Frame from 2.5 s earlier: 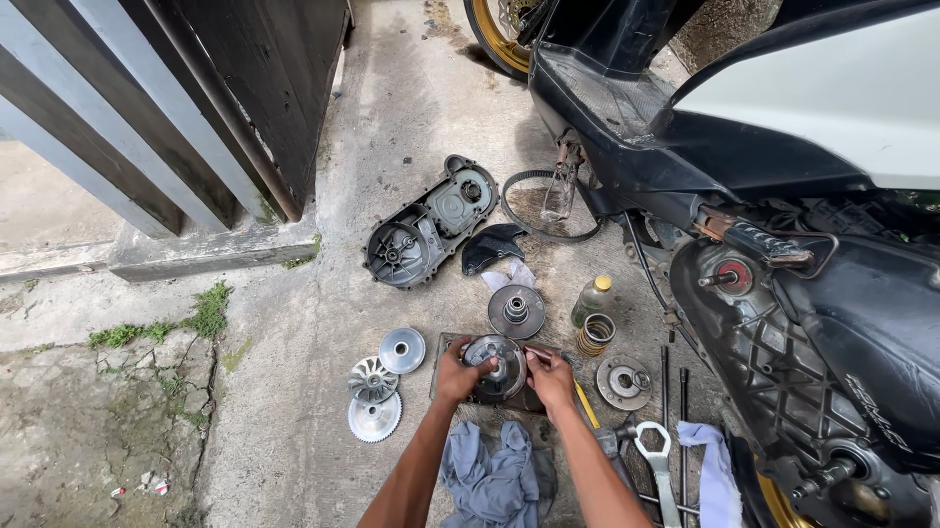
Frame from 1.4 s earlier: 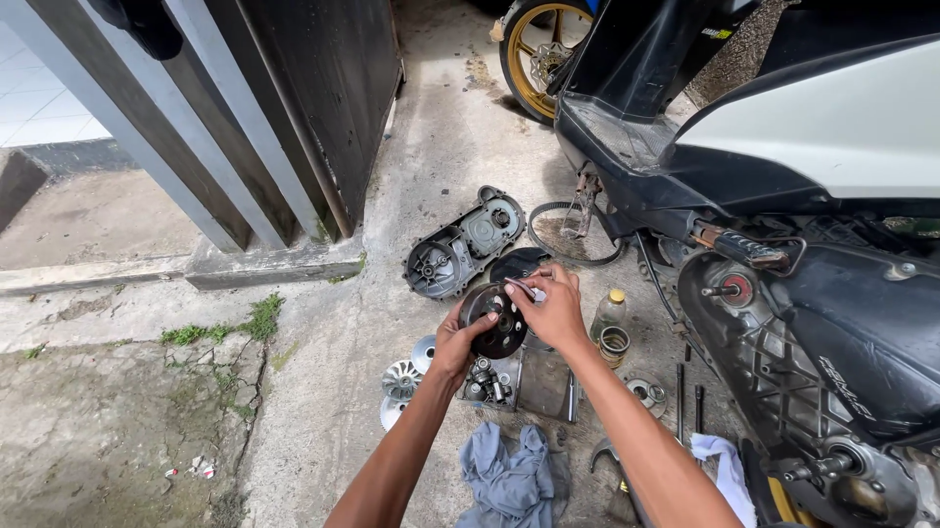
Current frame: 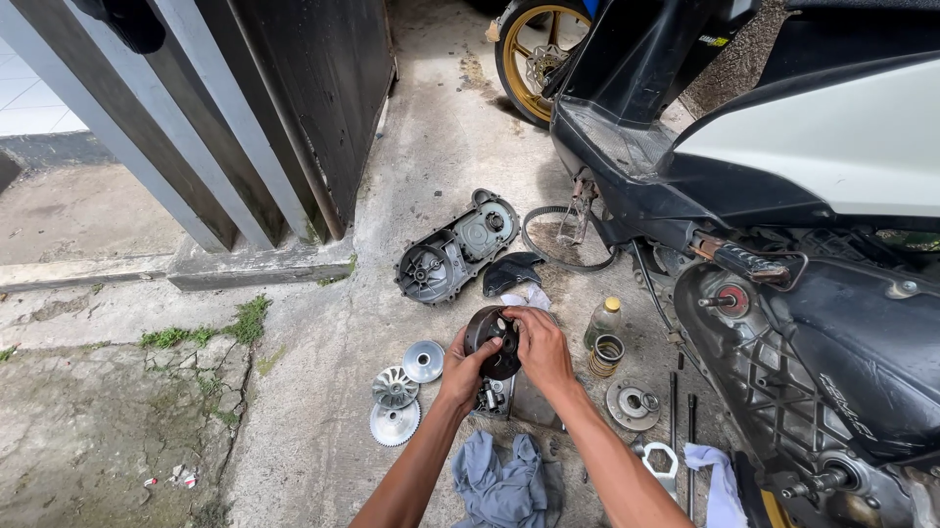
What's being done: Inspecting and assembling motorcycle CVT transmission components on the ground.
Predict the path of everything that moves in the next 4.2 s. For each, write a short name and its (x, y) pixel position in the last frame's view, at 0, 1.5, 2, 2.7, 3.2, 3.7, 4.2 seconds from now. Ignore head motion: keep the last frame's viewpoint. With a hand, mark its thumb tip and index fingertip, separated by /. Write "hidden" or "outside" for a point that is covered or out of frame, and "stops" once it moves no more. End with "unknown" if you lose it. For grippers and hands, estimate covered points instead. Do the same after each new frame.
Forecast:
right hand: (524, 323)/(505, 316) (496, 333)/(490, 322) (503, 324)/(494, 315) (504, 325)/(497, 315) (492, 327)/(482, 319) (493, 328)/(482, 318) (504, 319)/(494, 310)

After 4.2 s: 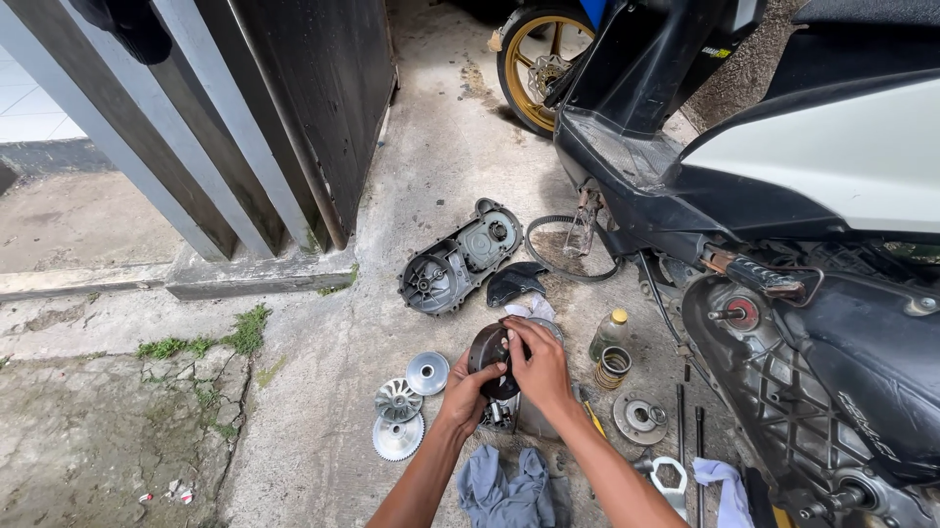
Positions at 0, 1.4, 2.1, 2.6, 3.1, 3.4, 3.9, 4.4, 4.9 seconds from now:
dark round metal clutch bell: (496, 361) (495, 361) (493, 363) (495, 362) (494, 359) (497, 360) (482, 365) stops
left hand: (508, 365)/(496, 347) (506, 363)/(493, 345) (502, 361)/(492, 348) (503, 360)/(491, 346) (462, 331)/(487, 336) (459, 333)/(480, 324) (441, 336)/(475, 322) (456, 342)/(478, 331) (451, 338)/(477, 327)
right hand: (514, 334)/(503, 325) (513, 342)/(503, 331) (491, 347)/(483, 337) (511, 338)/(502, 329) (509, 339)/(499, 329) (515, 333)/(510, 321) (502, 333)/(496, 323) (486, 351)/(478, 343) (486, 348)/(477, 341)

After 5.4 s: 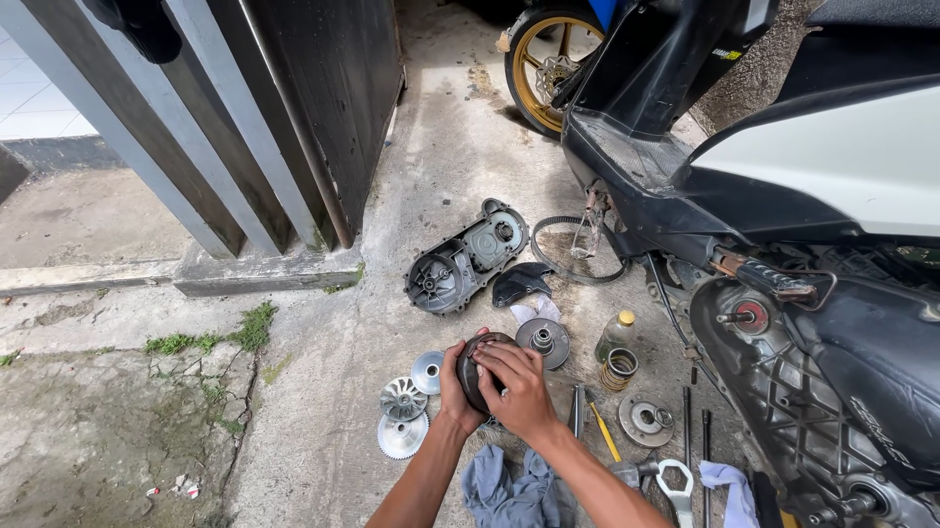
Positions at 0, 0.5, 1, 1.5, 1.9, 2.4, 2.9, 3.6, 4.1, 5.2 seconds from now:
right hand: (482, 373)/(475, 358) (503, 347)/(496, 338) (485, 359)/(475, 352) (486, 367)/(481, 351) (483, 366)/(477, 353) (502, 351)/(492, 341) (500, 352)/(495, 338) (493, 358)/(486, 343) (498, 350)/(490, 343) (493, 356)/(485, 349)

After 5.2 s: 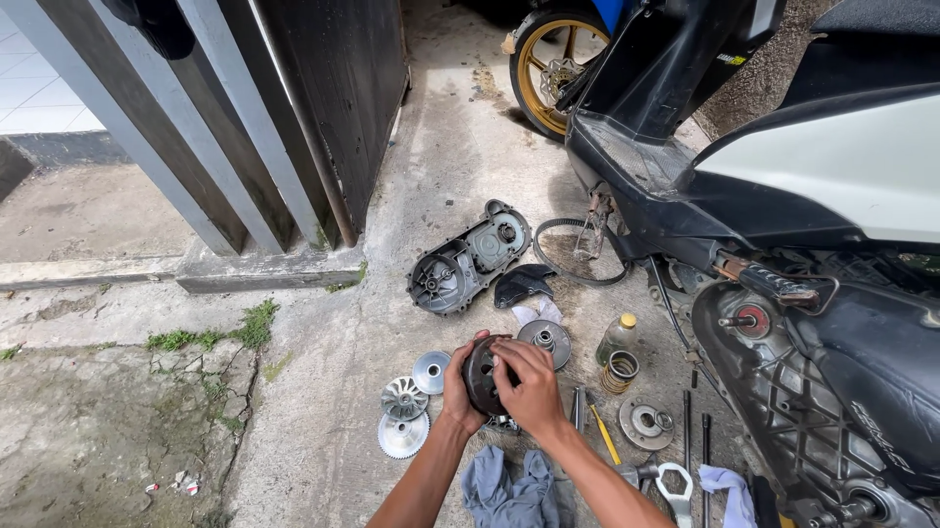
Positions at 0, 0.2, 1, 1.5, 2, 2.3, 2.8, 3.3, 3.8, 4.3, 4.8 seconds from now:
right hand: (497, 356)/(489, 349) (504, 349)/(496, 342) (488, 371)/(483, 356) (509, 351)/(505, 337) (489, 369)/(483, 352) (488, 370)/(482, 352) (505, 355)/(502, 340) (493, 360)/(487, 343) (501, 357)/(495, 341) (506, 352)/(501, 339) (483, 360)/(477, 355)

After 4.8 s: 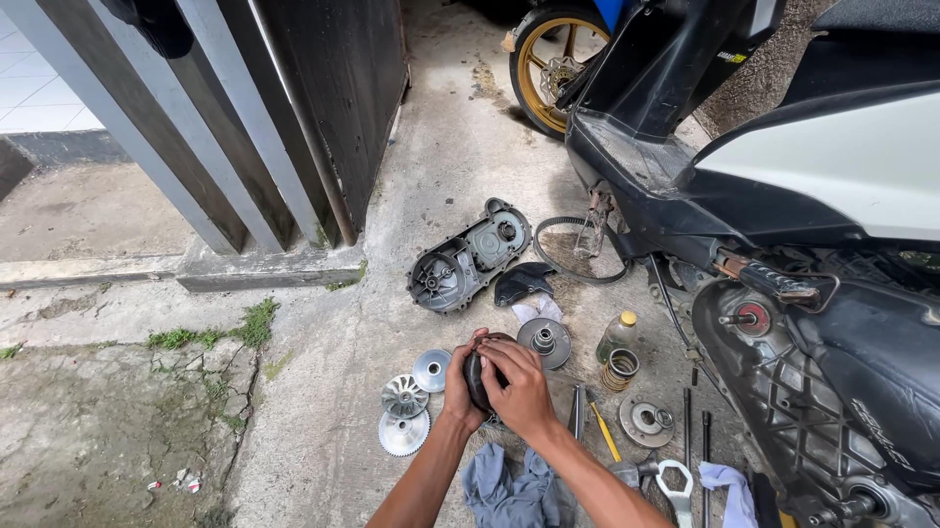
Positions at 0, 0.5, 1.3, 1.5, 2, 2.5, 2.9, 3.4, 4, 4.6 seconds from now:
right hand: (483, 358)/(477, 353) (506, 344)/(499, 337) (491, 353)/(483, 346) (493, 354)/(484, 347) (509, 344)/(500, 338) (487, 358)/(477, 351) (502, 345)/(494, 338) (487, 367)/(479, 349) (488, 366)/(481, 348) (497, 359)/(490, 340)

